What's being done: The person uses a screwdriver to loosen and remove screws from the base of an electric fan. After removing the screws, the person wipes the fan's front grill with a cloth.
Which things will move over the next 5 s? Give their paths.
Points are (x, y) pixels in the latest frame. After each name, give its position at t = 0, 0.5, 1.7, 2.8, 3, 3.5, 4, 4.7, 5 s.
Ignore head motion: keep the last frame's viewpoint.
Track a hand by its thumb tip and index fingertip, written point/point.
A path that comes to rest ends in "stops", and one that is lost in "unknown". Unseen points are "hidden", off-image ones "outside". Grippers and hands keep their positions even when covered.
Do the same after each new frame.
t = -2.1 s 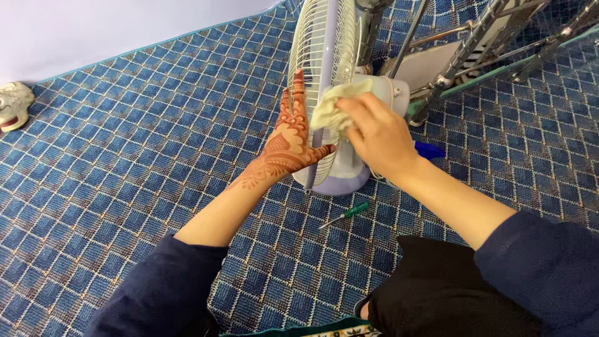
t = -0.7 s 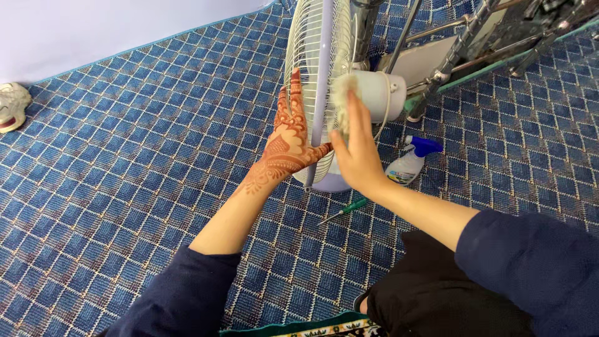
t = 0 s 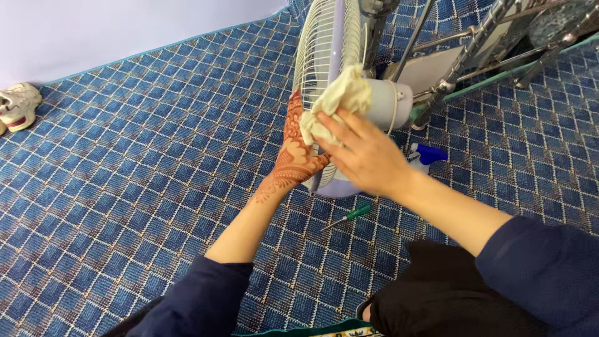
pale yellow cloth: (337, 101) (346, 45) (330, 54) (349, 102) (343, 144) (397, 92) (363, 150) (402, 82) (392, 96)
left hand: (338, 154)/(315, 102) (336, 153)/(295, 94) (336, 149)/(296, 93) (332, 152)/(293, 91) (333, 155)/(296, 94) (336, 154)/(296, 90) (338, 152)/(299, 90) (342, 154)/(302, 93) (344, 155)/(303, 94)
right hand: (331, 160)/(313, 131) (328, 107)/(330, 56) (312, 109)/(308, 66) (339, 134)/(346, 101) (350, 139)/(349, 121) (372, 109)/(391, 82) (363, 165)/(360, 137) (395, 104)/(407, 77) (397, 96)/(403, 89)

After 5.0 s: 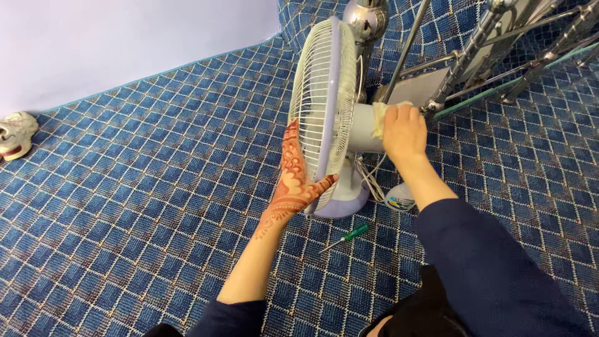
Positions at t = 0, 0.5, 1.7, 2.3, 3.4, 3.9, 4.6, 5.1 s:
pale yellow cloth: (382, 120) (383, 119) (312, 119) (297, 132) (322, 141) (335, 148) (311, 137) (292, 134)
white and lavender electric fan: (335, 118) (331, 120) (326, 130) (312, 124) (310, 115) (310, 117) stops
left hand: (336, 181)/(294, 123) (336, 178)/(294, 122) (319, 157)/(295, 119) (279, 131)/(270, 124) (306, 140)/(299, 117) (319, 153)/(297, 127) (303, 148)/(291, 131) (285, 137)/(279, 131)
right hand: (386, 119)/(392, 112) (388, 114)/(391, 108) (321, 153)/(306, 128) (318, 144)/(309, 112) (317, 132)/(309, 106) (323, 129)/(314, 105) (326, 135)/(316, 110) (324, 133)/(326, 90)

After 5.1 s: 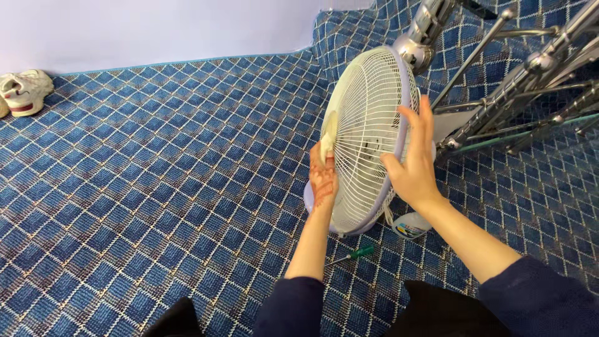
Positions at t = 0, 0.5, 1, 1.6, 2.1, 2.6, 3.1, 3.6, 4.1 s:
pale yellow cloth: (327, 146) (369, 131) (370, 183) (308, 303) stops
white and lavender electric fan: (373, 139) (380, 155) stops
left hand: (328, 148)/(320, 142) (368, 127)/(360, 125) (366, 142)/(368, 104) (371, 159)/(377, 114) (362, 152)/(364, 106) (366, 151)/(360, 104) (367, 153)/(363, 105) (368, 154)/(367, 108) (368, 155)/(367, 108)
right hand: (386, 153)/(399, 114) (369, 158)/(369, 138) (396, 164)/(401, 147) (398, 171)/(421, 125) (399, 170)/(423, 122) (397, 171)/(420, 125) stops

